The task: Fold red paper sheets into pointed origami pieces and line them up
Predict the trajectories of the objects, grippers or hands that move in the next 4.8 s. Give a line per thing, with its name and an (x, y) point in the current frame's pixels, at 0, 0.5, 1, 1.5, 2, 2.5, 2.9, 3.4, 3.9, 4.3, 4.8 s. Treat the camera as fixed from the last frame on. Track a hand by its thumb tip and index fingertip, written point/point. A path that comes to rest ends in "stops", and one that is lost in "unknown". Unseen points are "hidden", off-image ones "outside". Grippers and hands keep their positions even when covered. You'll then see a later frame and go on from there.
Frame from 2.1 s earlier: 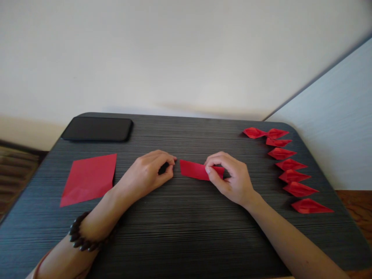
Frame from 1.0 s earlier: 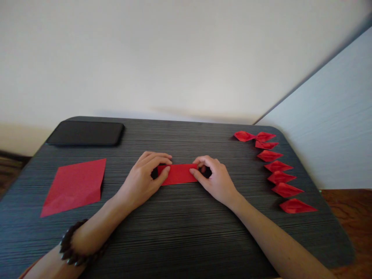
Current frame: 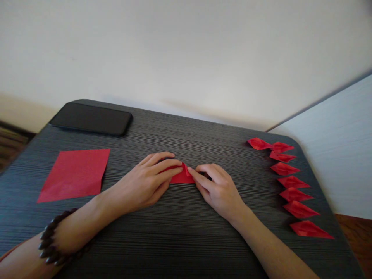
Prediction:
folded red origami paper: (179, 173) (177, 174) (177, 174) (176, 174) (177, 175) (177, 174) (177, 174) (178, 178) (177, 193) (177, 199) (171, 193)
left hand: (169, 178)/(183, 170) (170, 179)/(184, 167) (170, 179)/(186, 166) (170, 179)/(184, 168) (174, 179)/(184, 167) (177, 177)/(184, 166) (176, 176)/(184, 166) (181, 179)/(181, 168) (181, 178)/(183, 177) (181, 183)/(184, 185) (177, 179)/(183, 182)
right hand: (197, 179)/(187, 169) (196, 180)/(184, 170) (196, 181)/(184, 170) (196, 182)/(184, 170) (194, 182)/(185, 172) (198, 186)/(195, 184) (195, 183)/(191, 179) (190, 179)/(187, 167) (192, 181)/(191, 180) (191, 183)/(188, 185) (195, 182)/(191, 183)

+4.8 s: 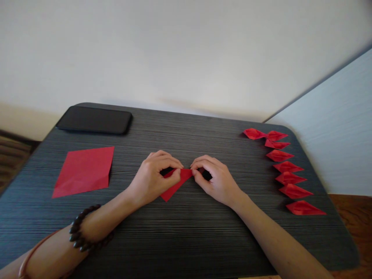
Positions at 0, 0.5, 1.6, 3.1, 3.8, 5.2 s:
folded red origami paper: (174, 183) (177, 179) (187, 164) (184, 158) stops
left hand: (179, 170)/(184, 173) (177, 167)/(181, 171) (176, 172)/(184, 167) (179, 182)/(187, 171) (175, 184)/(188, 172) (177, 185)/(189, 172)
right hand: (196, 171)/(192, 173) (201, 169)/(198, 171) (194, 178)/(188, 174) (193, 163)/(199, 164) (194, 161)/(199, 162) (196, 163)/(200, 165)

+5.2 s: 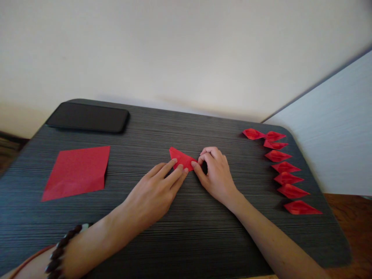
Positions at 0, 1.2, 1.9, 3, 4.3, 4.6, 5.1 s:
folded red origami paper: (183, 159) (182, 161) (182, 160) (183, 162) (182, 169) stops
left hand: (176, 186)/(188, 173) (179, 186)/(189, 172) (178, 186)/(188, 173) (177, 188)/(186, 176) (174, 166)/(176, 164) stops
right hand: (195, 163)/(199, 166) (193, 164)/(197, 159) (196, 164)/(196, 152) (195, 163)/(195, 150) (190, 169)/(185, 161) (189, 172)/(185, 164) (189, 168)/(186, 166)

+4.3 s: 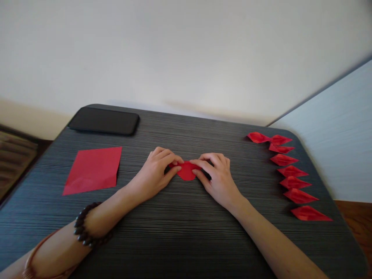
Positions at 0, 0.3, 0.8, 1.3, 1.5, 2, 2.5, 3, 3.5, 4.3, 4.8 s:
left hand: (180, 166)/(182, 165) (180, 166)/(181, 168) (180, 167)/(181, 166) (175, 171)/(182, 169) (173, 171)/(182, 168) (174, 174)/(178, 172) (176, 179)/(183, 172) (175, 178)/(183, 172) (177, 173)/(183, 172) (176, 167)/(177, 157) (181, 174)/(185, 160)
right hand: (195, 170)/(191, 162) (194, 173)/(190, 165) (194, 169)/(191, 167) (205, 171)/(196, 169) (205, 171)/(197, 168) (205, 175)/(198, 173) (193, 166)/(196, 170) (204, 167)/(199, 162) (196, 167)/(198, 160) (196, 168)/(197, 160) (197, 167)/(198, 163)

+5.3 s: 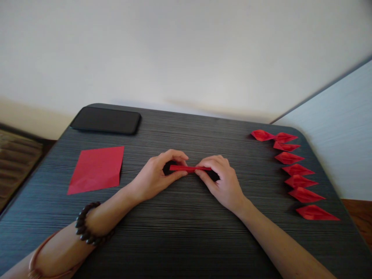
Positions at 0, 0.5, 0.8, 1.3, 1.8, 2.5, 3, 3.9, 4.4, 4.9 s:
left hand: (185, 172)/(187, 160) (179, 170)/(187, 168) (176, 168)/(184, 164) (175, 168)/(184, 166) (180, 168)/(186, 166) (181, 167)/(178, 167) (180, 164)/(176, 160) (183, 166)/(181, 159) (182, 166)/(180, 160) (187, 165)/(182, 158)
right hand: (198, 170)/(196, 169) (205, 167)/(197, 166) (202, 170)/(196, 166) (206, 170)/(199, 169) (204, 164)/(202, 166) (205, 167)/(206, 168) (204, 166)/(206, 164) (198, 164)/(198, 154) (213, 161)/(208, 150) (206, 164)/(201, 155)

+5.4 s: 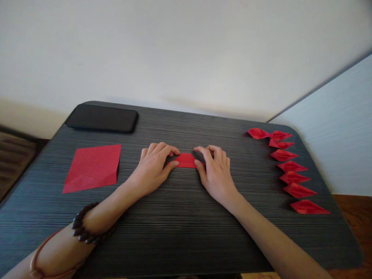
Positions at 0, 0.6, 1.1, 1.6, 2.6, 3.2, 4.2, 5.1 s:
left hand: (177, 161)/(178, 154) (181, 166)/(181, 152) (178, 163)/(183, 156) (179, 162)/(182, 164) (180, 166)/(188, 163) (180, 161)/(186, 160) (183, 168)/(194, 161) (182, 168)/(189, 162)
right hand: (198, 161)/(196, 150) (198, 162)/(197, 152) (196, 166)/(194, 164) (195, 168)/(191, 165) (193, 168)/(190, 164) (202, 162)/(201, 162) (199, 164)/(196, 160) (199, 165)/(196, 165)

